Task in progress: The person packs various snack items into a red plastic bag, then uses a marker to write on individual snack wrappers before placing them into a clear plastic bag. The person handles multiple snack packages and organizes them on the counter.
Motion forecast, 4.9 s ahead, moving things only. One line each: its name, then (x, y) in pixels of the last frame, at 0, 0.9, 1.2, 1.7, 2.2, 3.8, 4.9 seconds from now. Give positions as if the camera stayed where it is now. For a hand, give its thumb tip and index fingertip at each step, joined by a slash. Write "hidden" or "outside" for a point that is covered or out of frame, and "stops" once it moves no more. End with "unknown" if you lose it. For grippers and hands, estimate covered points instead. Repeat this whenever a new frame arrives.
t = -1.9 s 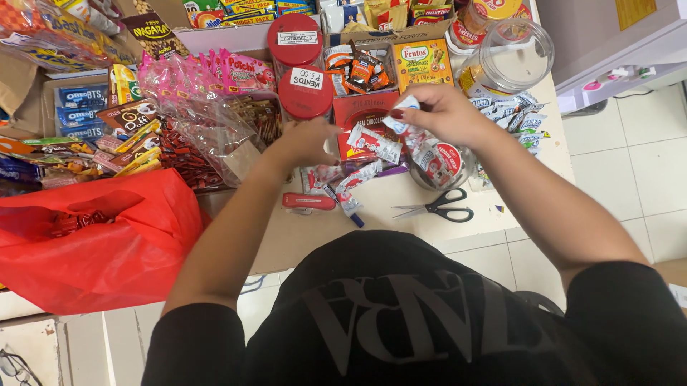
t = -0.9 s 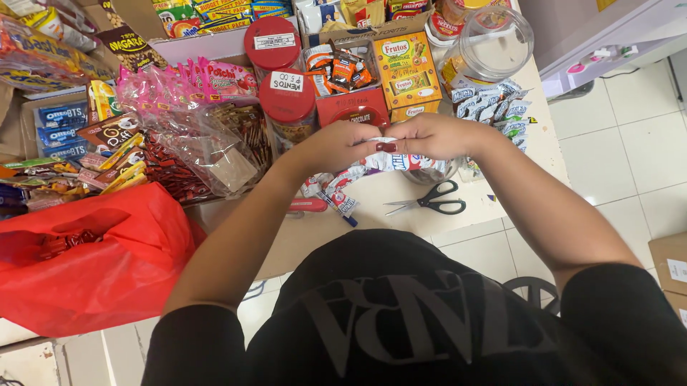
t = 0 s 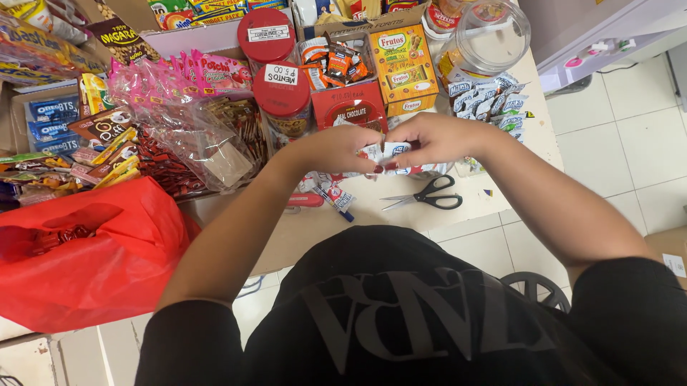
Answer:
strip of red and white Milkita packets: (381, 159) (377, 129) (358, 130) (387, 160) (392, 157) hidden (431, 213)
left hand: (378, 173)/(381, 160) (377, 142)/(381, 130) (353, 138)/(354, 128) (380, 147)/(376, 153) (380, 159)/(381, 155) (492, 200)/(469, 77) (448, 230)/(481, 199)
right hand: (395, 167)/(390, 163) (379, 121)/(369, 80) (391, 144)/(384, 146) (392, 152)/(389, 153) (400, 157)/(397, 156) outside outside

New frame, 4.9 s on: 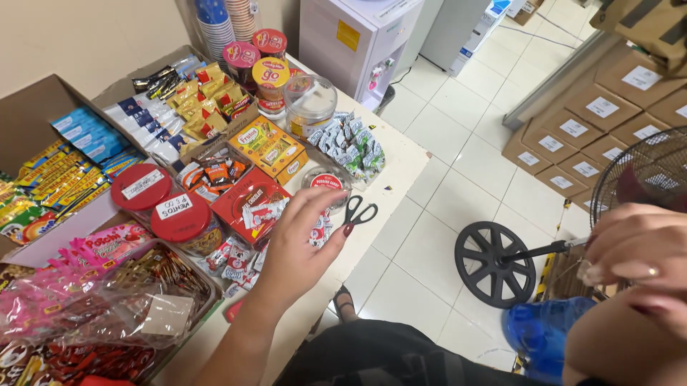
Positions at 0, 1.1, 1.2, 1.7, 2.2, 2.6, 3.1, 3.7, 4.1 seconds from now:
strip of red and white Milkita packets: (320, 227) (319, 234) (320, 230) (304, 229) (306, 225) (279, 247) (266, 254) (320, 205) (273, 210)
left hand: (341, 230)/(342, 193) (319, 249)/(300, 232) (331, 248)/(305, 230) (319, 229)/(280, 227) (296, 231)/(285, 228) (268, 248)/(271, 250) (270, 266)/(268, 261) (247, 258)/(247, 256) (302, 222)/(295, 207)
right hand: (622, 287)/(602, 273) (329, 214)/(309, 212) (332, 216)/(310, 212) (346, 238)/(333, 227) (309, 221)/(305, 226) (281, 237)/(286, 234) (285, 255)/(281, 250) (316, 210)/(317, 214) (267, 206)/(248, 191)

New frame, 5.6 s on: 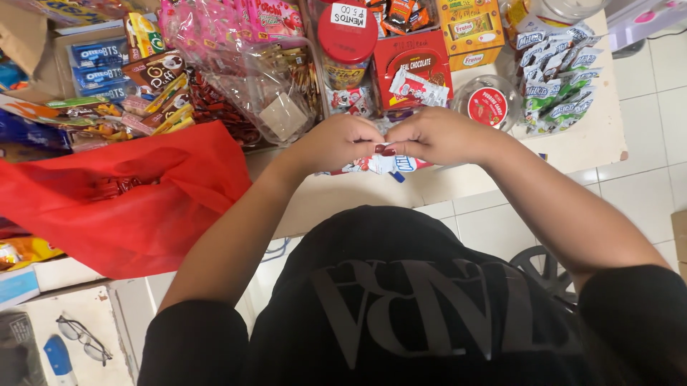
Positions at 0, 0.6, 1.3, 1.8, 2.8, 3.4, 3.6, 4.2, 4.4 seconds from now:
red and white Milkita packet: (419, 88) (419, 88) (419, 88) (419, 88) (419, 88) (419, 88) (419, 88) (438, 93) (591, 118)
red and white Milkita packet: (406, 162) (408, 182) (570, 189) (567, 117) (544, 121) (549, 128) (549, 128) (549, 128) hidden
strip of red and white Milkita packets: (367, 162) (351, 193) (427, 152) hidden hidden hidden hidden hidden hidden
left hand: (375, 151)/(381, 150) (383, 192)/(383, 184) (439, 153)/(431, 153) (498, 139)/(493, 134) (498, 170)/(512, 155) (458, 174)/(469, 163) (388, 170)/(395, 154) (332, 136)/(337, 126) (419, 138)/(418, 126)
right hand: (391, 154)/(398, 153) (404, 194)/(400, 181) (551, 178)/(542, 178) (571, 115)/(563, 110) (533, 136)/(532, 123) (570, 143)/(567, 116) (541, 116)/(542, 94) (438, 119)/(440, 86) (568, 134)/(573, 106)

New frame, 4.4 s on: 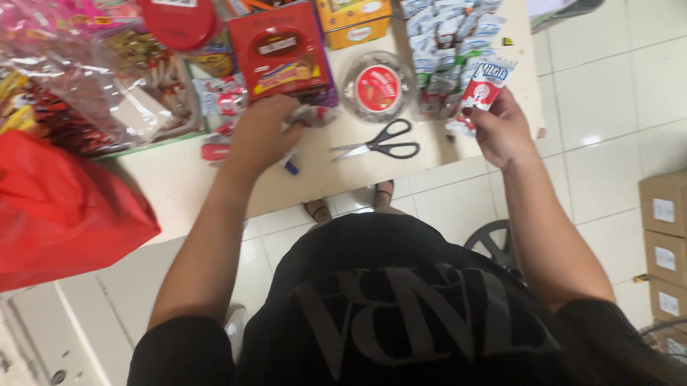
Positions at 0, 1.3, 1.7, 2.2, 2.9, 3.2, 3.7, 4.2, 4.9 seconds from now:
white marker with blue tip: hidden hidden hidden hidden hidden hidden (283, 148) (271, 169) (242, 78)
blue marker cap: (291, 167) (291, 167) (291, 167) (291, 167) (291, 167) (291, 167) (297, 158) (277, 203) (206, 189)
red and white Milkita packet: hidden hidden hidden (426, 77) (358, 98) (268, 178) (264, 162) stops
left hand: (299, 127)/(296, 113) (416, 88)/(425, 72) (425, 85)/(429, 72) (425, 68)/(421, 63) (342, 103)/(341, 94) (250, 179)/(251, 176) (235, 188)/(217, 181) (290, 204)/(285, 197) (214, 186)/(228, 192)
right hand: (465, 113)/(472, 81) (491, 109)/(504, 86) (490, 95)/(490, 84) (458, 135)/(461, 107) (460, 108)/(447, 81) (356, 148)/(342, 139) (301, 166)/(314, 156) (284, 185)/(284, 187) (257, 79)/(253, 74)

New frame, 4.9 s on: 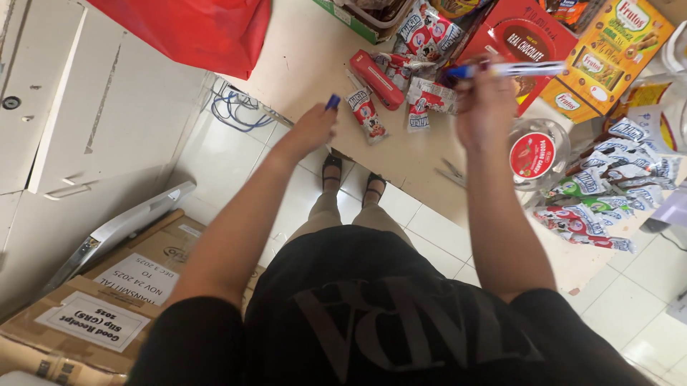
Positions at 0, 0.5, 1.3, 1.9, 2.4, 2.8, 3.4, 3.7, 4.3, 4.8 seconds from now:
white marker with blue tip: (509, 70) (440, 110) (453, 127) (456, 107) (436, 120) (468, 144) (469, 167) stops
blue marker cap: (333, 103) (345, 87) (359, 89) (374, 98) (391, 125) (440, 167) (451, 188) stops
red and white Milkita packet: (366, 115) (380, 113) (398, 117) (376, 120) stops
red and white Milkita packet: (432, 94) (432, 94) (432, 94) (432, 94) (432, 94) (432, 94) (442, 107) (473, 120) (619, 236) (575, 202)
left hand: (335, 105)/(334, 118) (370, 99)/(354, 97) (387, 101)/(369, 98) (374, 109)/(366, 96) (388, 134)/(385, 117) (377, 111)/(377, 86) (387, 68)/(386, 61) (412, 58)/(410, 47) (567, 191)/(574, 185) (555, 197)/(573, 173)
right hand: (483, 70)/(485, 63) (411, 107)/(418, 99) (423, 121)/(425, 120) (441, 98)/(440, 94) (411, 123)/(414, 116) (444, 147)/(463, 141) (463, 134)/(467, 111) (491, 149)/(490, 146) (587, 256)/(619, 244) (541, 205)/(539, 205)

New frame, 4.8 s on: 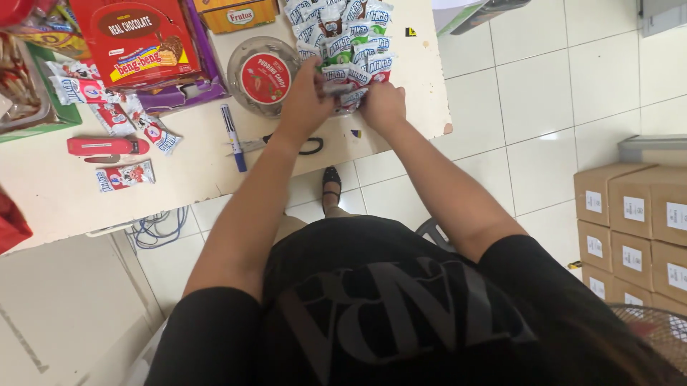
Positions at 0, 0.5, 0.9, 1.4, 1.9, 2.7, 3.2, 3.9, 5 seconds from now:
red and white Milkita packet: (124, 176) (124, 176) (124, 176) (154, 163) (196, 116) (337, 103) (335, 94) hidden hidden
red and white Milkita packet: (152, 128) (152, 128) (152, 128) (185, 137) (242, 86) (370, 100) (372, 99) hidden hidden
left hand: (334, 97)/(322, 67) (321, 126)/(308, 83) (137, 176)/(116, 179) (153, 167)/(151, 163) (200, 125)/(186, 113) (316, 114)/(301, 85) (360, 163)/(358, 122) (250, 182)/(254, 175) (77, 120)/(74, 117)
right hand: (365, 103)/(366, 103) (387, 119)/(375, 96) (246, 130)/(247, 117) (225, 138)/(234, 130) (324, 55)/(323, 54) (390, 94)/(380, 82) (386, 118)/(375, 87) (304, 108)/(275, 49) (121, 101)/(115, 70)

